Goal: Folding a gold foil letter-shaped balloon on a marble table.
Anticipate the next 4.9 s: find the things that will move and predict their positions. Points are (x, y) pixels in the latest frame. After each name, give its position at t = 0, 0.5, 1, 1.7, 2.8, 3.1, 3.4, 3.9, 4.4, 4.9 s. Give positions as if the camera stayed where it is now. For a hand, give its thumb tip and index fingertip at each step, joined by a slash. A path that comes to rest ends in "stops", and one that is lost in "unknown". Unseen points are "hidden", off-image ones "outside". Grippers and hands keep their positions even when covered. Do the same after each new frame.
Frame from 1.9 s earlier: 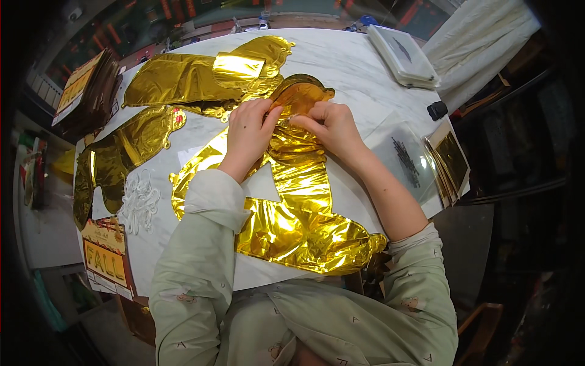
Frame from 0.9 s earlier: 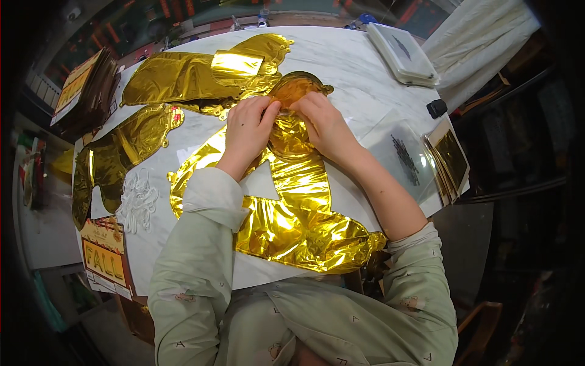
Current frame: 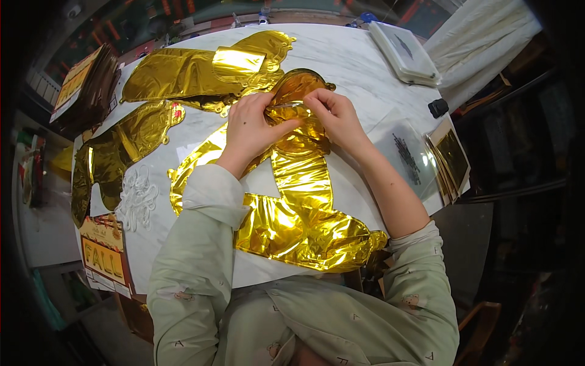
left hand: (294, 121)/(271, 97) (285, 120)/(267, 95) (280, 113)/(268, 97) (289, 107)/(270, 96) (274, 101)/(269, 100) (273, 97)/(268, 98) (289, 108)/(272, 100) (286, 105)/(270, 96) (276, 101)/(273, 102) (275, 99)/(272, 101)
right hand: (305, 100)/(307, 107) (308, 97)/(306, 98) (306, 120)/(316, 117) (299, 125)/(308, 123) (309, 152)/(320, 131) (312, 153)/(321, 136) (306, 118)/(323, 108) (314, 100)/(314, 93) (320, 102)/(320, 95) (318, 104)/(315, 97)

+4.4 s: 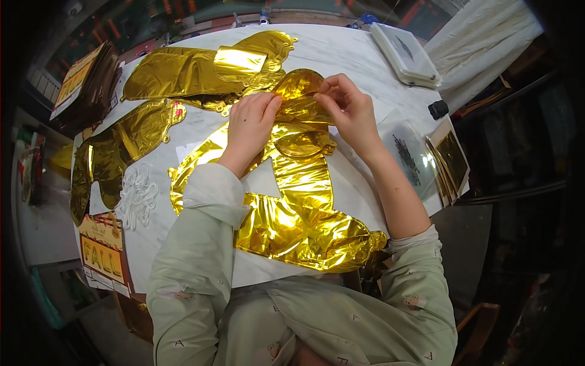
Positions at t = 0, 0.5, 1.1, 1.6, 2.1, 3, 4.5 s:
left hand: (278, 101)/(275, 102) (277, 100)/(274, 101) (276, 98)/(274, 101) (293, 113)/(275, 96) (276, 96)/(273, 100) (273, 95)/(273, 99) (260, 102)/(263, 101)
right hand: (321, 103)/(322, 95) (320, 105)/(317, 98) (304, 134)/(288, 128) (312, 113)/(324, 102) (319, 145)/(313, 129) (307, 163)/(304, 131) (291, 146)/(289, 131)

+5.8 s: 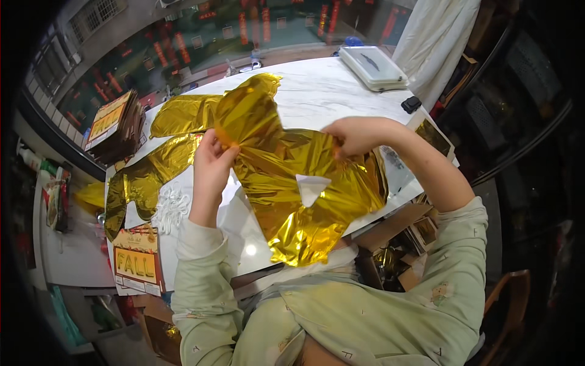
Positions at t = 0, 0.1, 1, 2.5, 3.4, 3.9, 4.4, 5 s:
stack of gold foil letter A balloons: (302, 161) (291, 156) (261, 158) (259, 158) stops
left hand: (237, 148)/(232, 132) (218, 159)/(211, 147) (270, 249)/(273, 225) (265, 240)/(271, 216) (264, 241)/(262, 236) (264, 242)/(267, 235) (264, 242)/(271, 228) (264, 241)/(267, 227)
right hand: (339, 167)/(328, 157) (321, 151)/(312, 137) (299, 251)/(294, 237) (298, 241)/(291, 230) (304, 214)/(302, 208) (303, 203)/(306, 194) (308, 213)/(309, 205) (296, 231)/(291, 224)

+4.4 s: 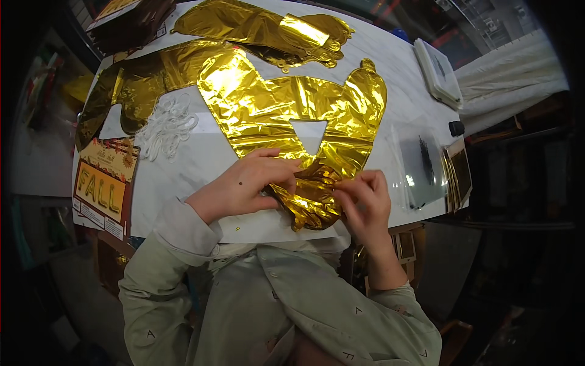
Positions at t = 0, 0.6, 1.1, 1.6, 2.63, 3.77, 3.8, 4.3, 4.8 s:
left hand: (272, 205)/(288, 192) (272, 204)/(284, 190) (273, 204)/(289, 181) (271, 206)/(295, 175) (276, 202)/(292, 189) (288, 215)/(305, 170) (289, 215)/(306, 169) (276, 210)/(291, 192) (275, 212)/(298, 191)
right hand: (338, 191)/(345, 183) (317, 206)/(316, 197) (314, 196)/(307, 188) (310, 186)/(313, 187) (313, 238)/(320, 221) (315, 191)/(321, 190) (316, 188)/(322, 187) (325, 187)/(335, 174) (324, 215)/(316, 207)

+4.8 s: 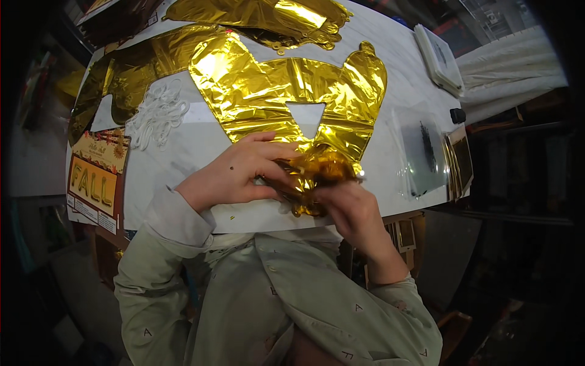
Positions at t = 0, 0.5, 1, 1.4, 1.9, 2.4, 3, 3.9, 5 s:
left hand: (272, 200)/(295, 178) (282, 211)/(294, 166) (285, 192)/(295, 177) (281, 176)/(294, 170) (269, 173)/(292, 173) (284, 186)/(282, 181) (262, 171)/(273, 175) (285, 185)/(286, 178) (283, 175)/(287, 154)
right hand: (323, 203)/(314, 194) (313, 174)/(319, 174) (315, 212)/(309, 192) (314, 165)/(315, 175) (316, 211)/(317, 190) (312, 183)/(319, 181) (317, 230)/(313, 213) (318, 186)/(317, 180) (346, 165)/(348, 158)

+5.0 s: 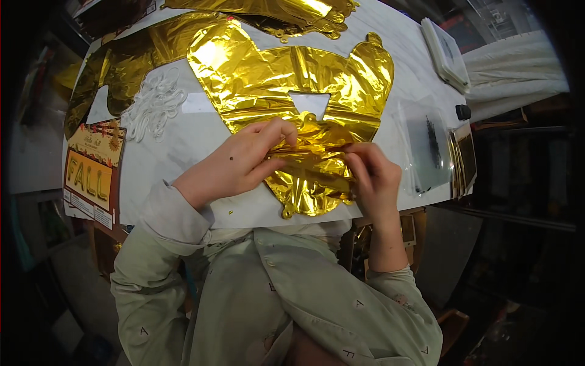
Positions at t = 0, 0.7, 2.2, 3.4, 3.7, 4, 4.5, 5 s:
left hand: (284, 168)/(289, 146) (276, 166)/(283, 165) (283, 180)/(289, 154) (286, 153)/(307, 122) (286, 167)/(299, 120) (288, 164)/(300, 119) (286, 153)/(296, 118) (290, 180)/(296, 124)
right hand: (351, 158)/(353, 151) (326, 173)/(330, 170) (315, 169)/(327, 169) (333, 187)/(331, 182) (331, 167)/(331, 162) (339, 180)/(340, 166) (324, 212)/(335, 199) (335, 163)/(340, 159)

